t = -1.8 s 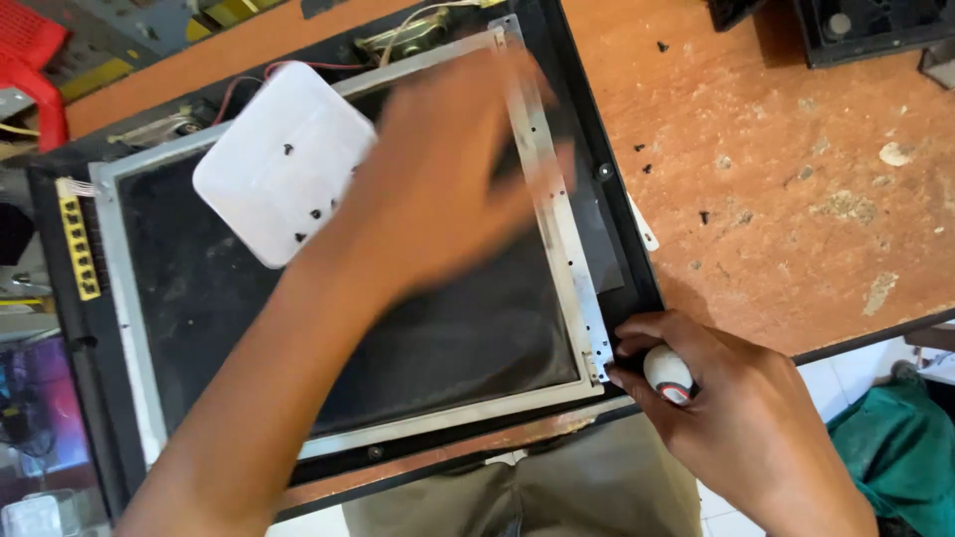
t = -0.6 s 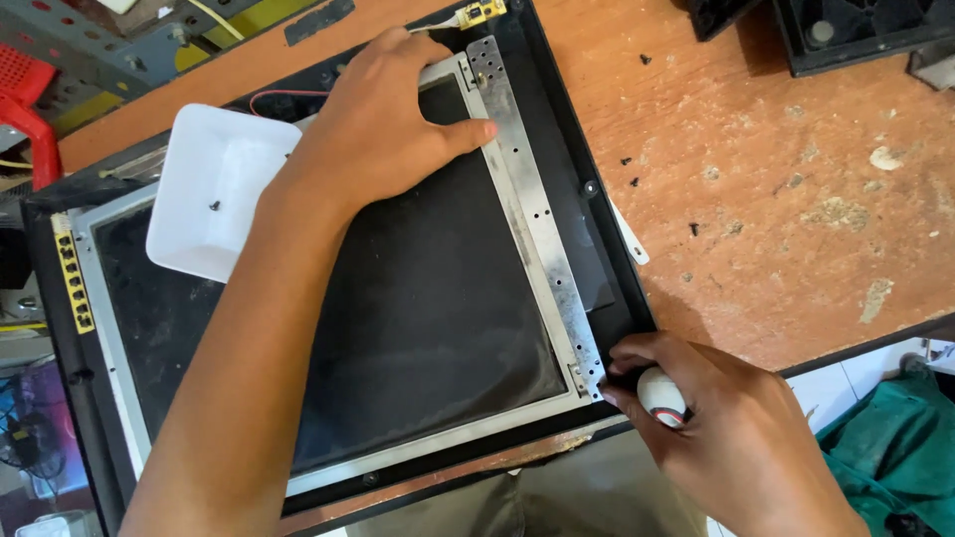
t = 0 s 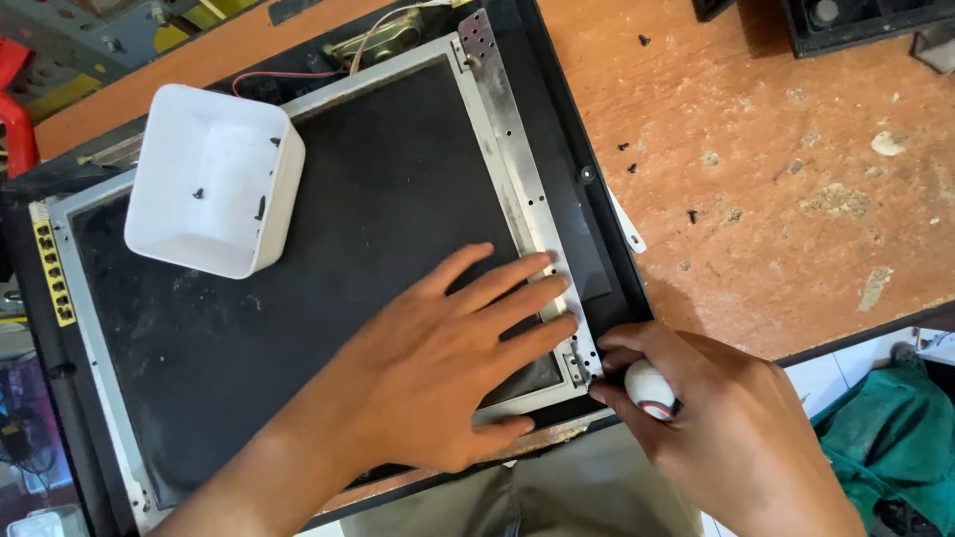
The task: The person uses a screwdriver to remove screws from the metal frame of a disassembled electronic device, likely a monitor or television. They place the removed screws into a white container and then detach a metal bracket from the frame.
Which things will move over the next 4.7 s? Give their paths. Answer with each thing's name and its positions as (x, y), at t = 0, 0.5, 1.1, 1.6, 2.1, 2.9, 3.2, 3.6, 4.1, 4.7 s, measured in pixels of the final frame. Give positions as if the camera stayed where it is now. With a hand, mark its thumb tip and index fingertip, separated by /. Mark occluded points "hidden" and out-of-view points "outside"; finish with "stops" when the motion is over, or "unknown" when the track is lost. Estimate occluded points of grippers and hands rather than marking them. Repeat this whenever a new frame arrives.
white-handled screwdriver: (651, 389) (652, 383) (650, 388) (647, 389) (645, 388) (656, 388) (662, 389) (580, 38) (539, 32) (538, 35)
left hand: (541, 428)/(574, 323) (541, 430)/(563, 341) (539, 411)/(569, 329) (543, 408)/(580, 324) (552, 406)/(563, 343) (501, 68)/(485, 37) (463, 50)/(448, 22) (425, 52)/(440, 30) (425, 59)/(445, 35) (419, 54)/(444, 29)
right hand: (602, 391)/(612, 345) (613, 379)/(611, 350) (616, 384)/(607, 351) (618, 386)/(607, 351) (626, 386)/(605, 355) (616, 385)/(601, 339) (614, 386)/(605, 336) (530, 93)/(529, 47) (514, 77)/(494, 32) (512, 79)/(492, 24)

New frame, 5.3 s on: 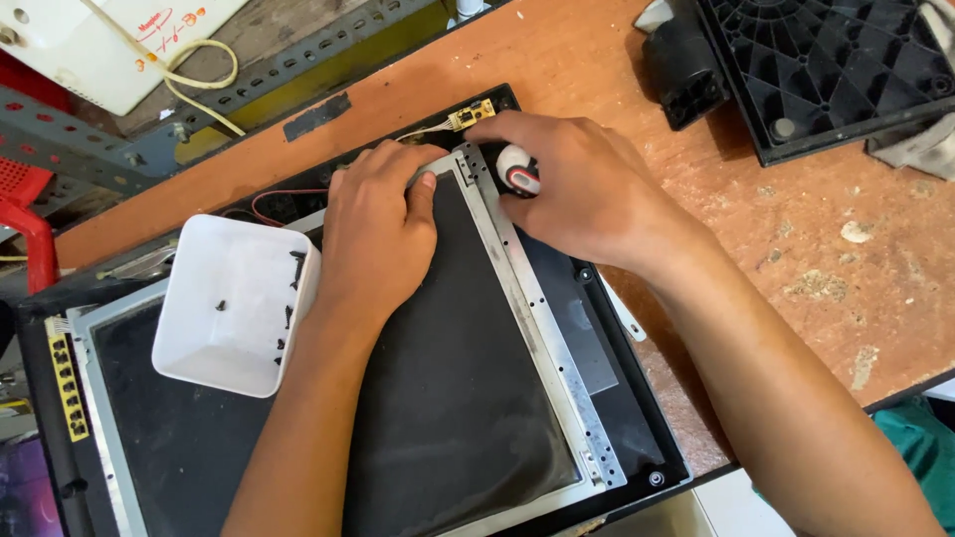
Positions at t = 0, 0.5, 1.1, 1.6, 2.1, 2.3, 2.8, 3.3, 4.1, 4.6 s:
white-handled screwdriver: (518, 170) (512, 164) (509, 168) (516, 159) (513, 167) (514, 165) (521, 164) (638, 328) outside outside
left hand: (424, 179)/(445, 155) (430, 182)/(445, 160) (443, 178)/(445, 144) (443, 173)/(461, 149) (441, 172)/(458, 148) (452, 166)/(455, 142) (459, 168)/(452, 141) (481, 181)/(458, 140) (473, 178)/(457, 140) (472, 184)/(459, 135)
right hand: (501, 197)/(471, 135) (498, 204)/(471, 136) (497, 202)/(472, 134) (497, 205)/(483, 134) (498, 206)/(481, 142) (496, 206)/(478, 141) (496, 208)/(484, 149) (586, 363)/(584, 321) (623, 524)/(612, 475) (615, 526)/(610, 478)

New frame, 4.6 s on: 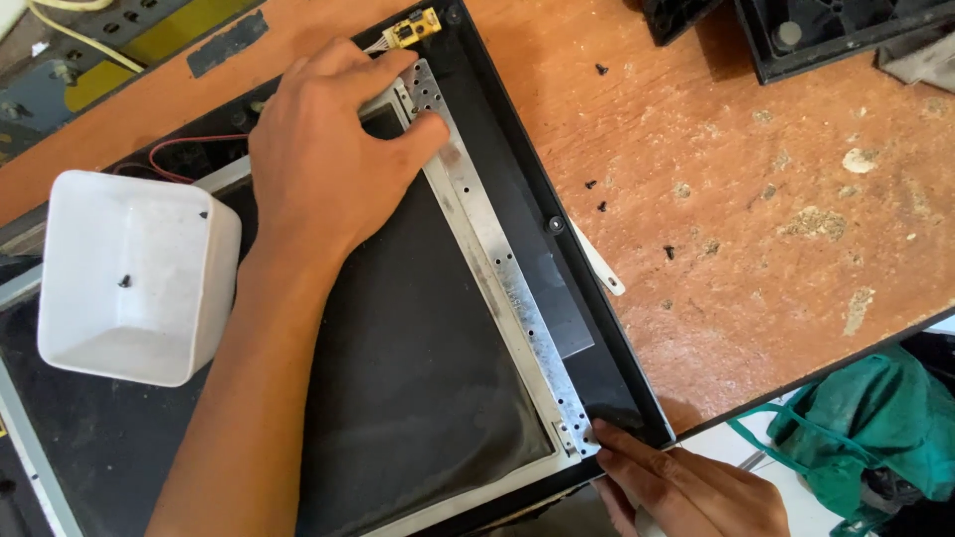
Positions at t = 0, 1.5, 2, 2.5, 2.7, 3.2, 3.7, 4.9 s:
white-handled screwdriver: (649, 525) (655, 515) (656, 512) (648, 504) (650, 506) (661, 505) (668, 504) (687, 491)
left hand: (428, 118)/(409, 57) (425, 76)/(399, 68) (407, 59)/(380, 83) (406, 59)/(381, 68) (407, 57)/(388, 63) (423, 75)/(385, 70) (415, 68)/(373, 74) (534, 353)/(544, 381)
right hand: (600, 481)/(595, 435) (602, 471)/(595, 467) (606, 456)/(598, 439) (604, 456)/(597, 444) (611, 455)/(591, 436) (613, 454)/(605, 440) (609, 468)/(604, 446) (614, 469)/(607, 434)

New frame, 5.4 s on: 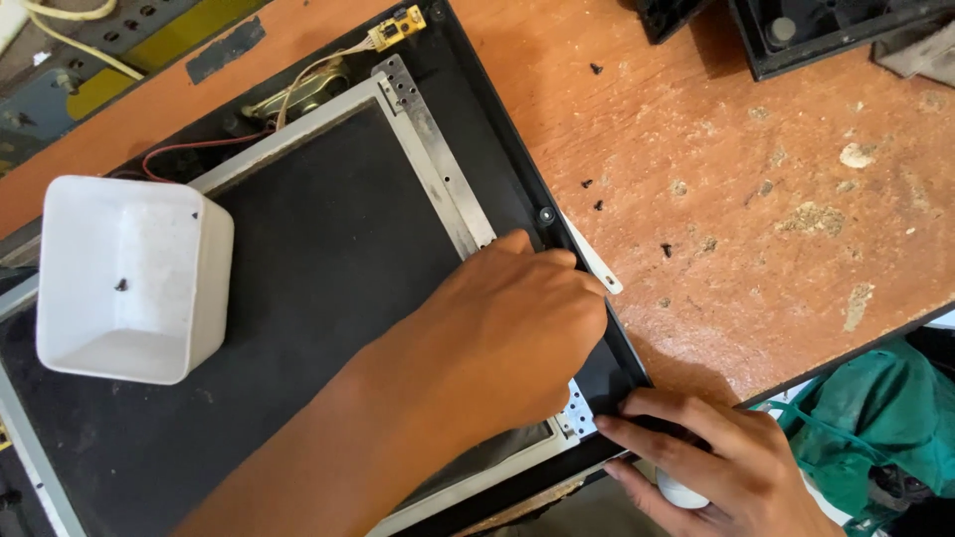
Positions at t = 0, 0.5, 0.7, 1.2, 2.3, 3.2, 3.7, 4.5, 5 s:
left hand: (540, 351)/(553, 365) (549, 367)/(552, 387) (559, 354)/(560, 393) (570, 342)/(561, 399) (552, 448)/(560, 412) (560, 452)/(570, 406) (560, 450)/(572, 410) (551, 442)/(580, 391) (554, 457)/(584, 382)
right hand: (609, 462)/(603, 421) (609, 456)/(604, 428) (609, 456)/(604, 428) (610, 456)/(603, 427) (606, 461)/(592, 432) (607, 464)/(592, 432) (603, 462)/(595, 436) (611, 461)/(598, 440) (613, 461)/(601, 443)

